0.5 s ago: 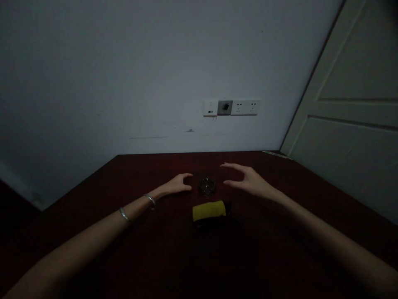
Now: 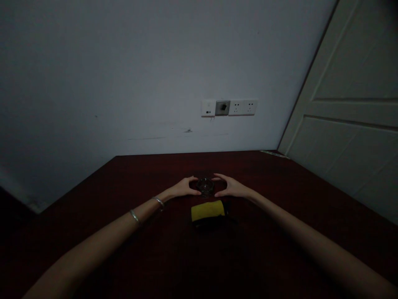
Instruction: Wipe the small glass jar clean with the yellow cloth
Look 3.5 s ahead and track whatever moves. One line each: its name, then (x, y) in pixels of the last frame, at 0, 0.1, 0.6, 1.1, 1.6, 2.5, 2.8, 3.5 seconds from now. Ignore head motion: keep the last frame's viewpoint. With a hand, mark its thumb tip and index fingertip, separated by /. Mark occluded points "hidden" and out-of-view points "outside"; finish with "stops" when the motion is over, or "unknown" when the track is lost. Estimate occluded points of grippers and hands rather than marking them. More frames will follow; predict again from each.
small glass jar: (206, 186) (206, 186) (206, 186) (206, 185) (241, 175) (271, 177) stops
left hand: (200, 194)/(200, 180) (201, 195)/(201, 180) (202, 196)/(201, 180) (205, 196)/(205, 180) (245, 182)/(241, 170) (279, 183)/(271, 172) stops
right hand: (216, 196)/(211, 173) (215, 197)/(211, 174) (213, 196)/(210, 174) (214, 195)/(211, 173) (252, 180)/(247, 162) (286, 181)/(277, 165) stops

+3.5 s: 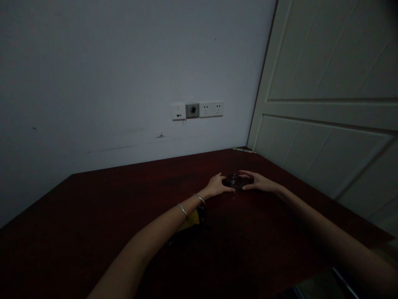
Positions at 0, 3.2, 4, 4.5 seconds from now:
right hand: (243, 188)/(236, 170) (174, 198)/(173, 191) (242, 188)/(244, 161) (237, 199)/(237, 171)

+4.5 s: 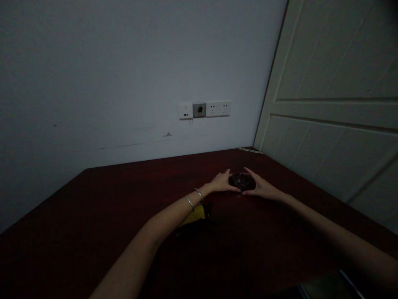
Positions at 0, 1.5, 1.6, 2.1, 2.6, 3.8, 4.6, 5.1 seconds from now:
small glass jar: (241, 180) (128, 183) (118, 187) (106, 195) (108, 197) hidden (99, 208) (99, 208)
yellow cloth with dark edging: (195, 217) (195, 217) (195, 217) (195, 217) (195, 217) (153, 234) (135, 225) (84, 265)
left hand: (241, 192)/(233, 170) (114, 196)/(123, 178) (105, 201)/(115, 182) (92, 210)/(104, 189) (94, 212)/(106, 191) (104, 210)/(117, 200) (112, 255)/(122, 247) (48, 262)/(55, 258)
right hand: (243, 192)/(243, 167) (117, 197)/(128, 166) (108, 202)/(119, 170) (93, 212)/(107, 179) (97, 215)/(110, 181) (146, 254)/(146, 242) (139, 198)/(142, 194) (121, 234)/(121, 224)

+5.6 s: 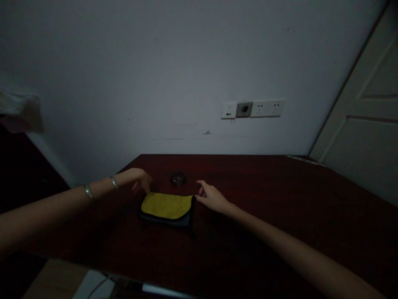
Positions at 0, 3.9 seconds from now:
left hand: (149, 198)/(143, 195) (221, 173)/(216, 168)

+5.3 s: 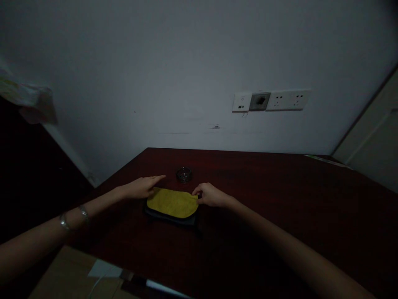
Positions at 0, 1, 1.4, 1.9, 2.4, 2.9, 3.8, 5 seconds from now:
small glass jar: (184, 174) (184, 174) (184, 174) (184, 174) (184, 174) (183, 171) (184, 167) (258, 178)
yellow cloth with dark edging: (172, 204) (182, 181) (183, 178) (182, 180) (183, 180) (182, 179) (185, 174) (265, 191)
left hand: (153, 191)/(166, 178) (164, 174)/(167, 173) (170, 169)/(172, 169) (167, 178)/(171, 171) (172, 171)/(172, 169) (173, 164)/(177, 165) (177, 158)/(182, 160) (260, 170)/(261, 169)
right hand: (192, 201)/(192, 198) (196, 169)/(197, 166) (193, 167)/(195, 163) (192, 172)/(194, 166) (189, 170)/(192, 165) (184, 164)/(186, 162) (184, 158)/(186, 157) (269, 171)/(268, 169)

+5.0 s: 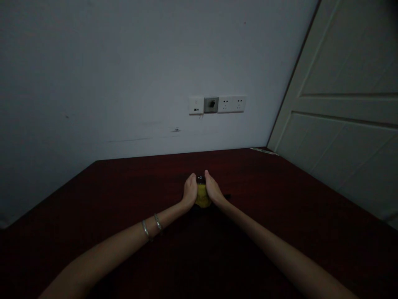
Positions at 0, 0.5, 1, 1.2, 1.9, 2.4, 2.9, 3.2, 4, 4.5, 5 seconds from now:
yellow cloth with dark edging: (201, 195) (202, 195) (201, 196) (198, 197) (192, 203) (188, 186) (177, 182) (185, 166) (181, 145) (180, 154) (179, 156)
left hand: (193, 175)/(197, 173) (194, 176)/(196, 174) (191, 178)/(192, 175) (186, 180)/(188, 176) (185, 187)/(190, 177) (178, 180)/(180, 169) (177, 162)/(179, 147) (178, 154)/(174, 135) (171, 143)/(175, 141) (165, 144)/(176, 151) (172, 155)/(175, 149)
right hand: (200, 175)/(202, 172) (200, 175)/(201, 172) (202, 176)/(202, 172) (204, 177)/(204, 174) (207, 189)/(204, 177) (206, 163)/(205, 153) (180, 184)/(180, 167) (189, 163)/(187, 159) (185, 147)/(186, 138) (192, 158)/(180, 152) (181, 161)/(180, 142)

